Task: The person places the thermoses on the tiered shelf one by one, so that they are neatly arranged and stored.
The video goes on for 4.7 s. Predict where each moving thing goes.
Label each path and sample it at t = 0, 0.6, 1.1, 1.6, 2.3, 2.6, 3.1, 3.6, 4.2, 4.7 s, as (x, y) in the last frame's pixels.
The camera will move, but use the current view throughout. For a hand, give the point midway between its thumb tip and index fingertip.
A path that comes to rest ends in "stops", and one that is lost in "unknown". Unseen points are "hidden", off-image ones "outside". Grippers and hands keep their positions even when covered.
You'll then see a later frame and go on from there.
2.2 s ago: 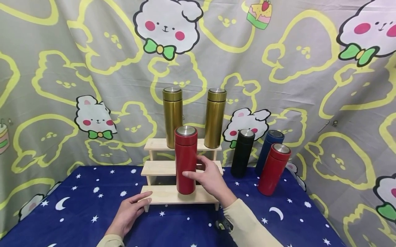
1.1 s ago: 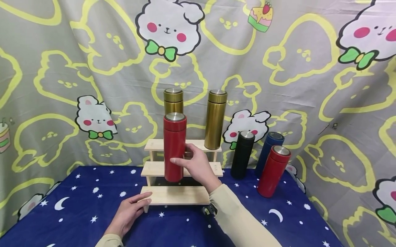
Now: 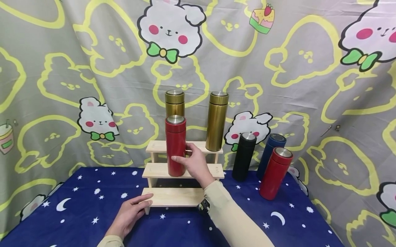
right hand: (177, 150) (181, 151) (190, 157) (204, 163) (228, 177) (238, 181) (256, 187) (266, 187) (278, 188) (286, 182)

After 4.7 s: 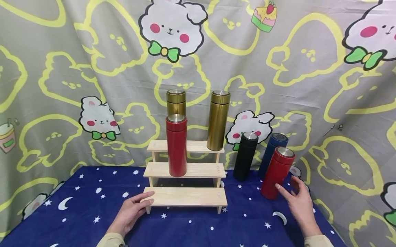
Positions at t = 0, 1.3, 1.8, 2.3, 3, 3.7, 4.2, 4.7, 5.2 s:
red thermos: (277, 174) (277, 173) (273, 175) (268, 172) (255, 165) (245, 157) (239, 153) (233, 150) (228, 148)
right hand: (288, 181) (279, 178) (276, 178) (270, 175) (257, 168) (246, 160) (239, 157) (234, 154) (229, 152)

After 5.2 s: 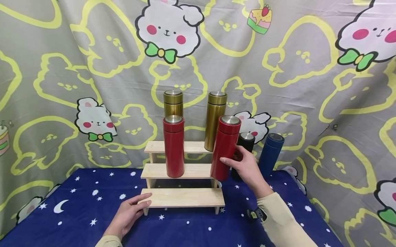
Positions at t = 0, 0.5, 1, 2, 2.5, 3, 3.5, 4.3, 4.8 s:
red thermos: (225, 148) (219, 147) (217, 146) stops
right hand: (226, 152) (221, 151) (218, 149) (216, 150) (218, 149) (226, 153) (234, 159) (249, 162) (252, 162)

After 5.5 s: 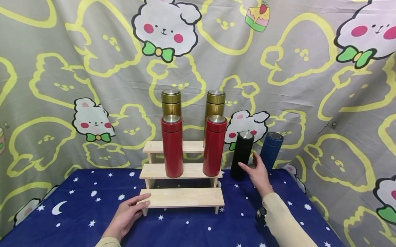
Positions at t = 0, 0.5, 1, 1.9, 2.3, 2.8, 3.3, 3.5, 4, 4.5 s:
black thermos: (241, 156) (242, 155) (242, 156) (243, 156) (244, 159) (245, 162) (246, 166) (247, 168) (245, 172) (247, 175)
right hand: (249, 157) (247, 155) (245, 154) (243, 156) (245, 159) (246, 161) (247, 164) (248, 166) (246, 170) (248, 173)

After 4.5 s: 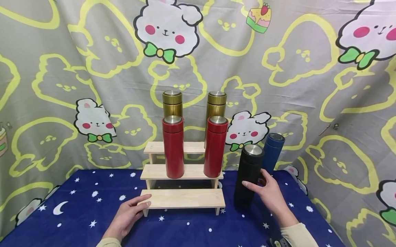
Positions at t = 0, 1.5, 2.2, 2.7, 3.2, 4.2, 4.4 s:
black thermos: (248, 176) (235, 175) (221, 177) (213, 177) (203, 176) (182, 175) (180, 175)
right hand: (249, 174) (234, 175) (220, 177) (212, 177) (202, 177) (181, 176) (178, 176)

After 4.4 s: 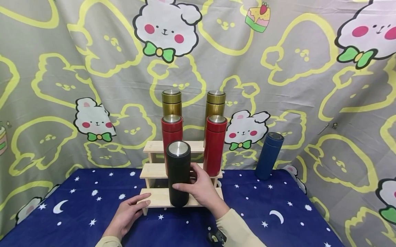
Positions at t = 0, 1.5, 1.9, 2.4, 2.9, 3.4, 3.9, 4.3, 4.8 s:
black thermos: (179, 174) (171, 176) stops
right hand: (178, 175) (169, 175) (171, 175) (179, 175) (190, 176) (208, 176) (224, 176) (232, 176) (246, 173)

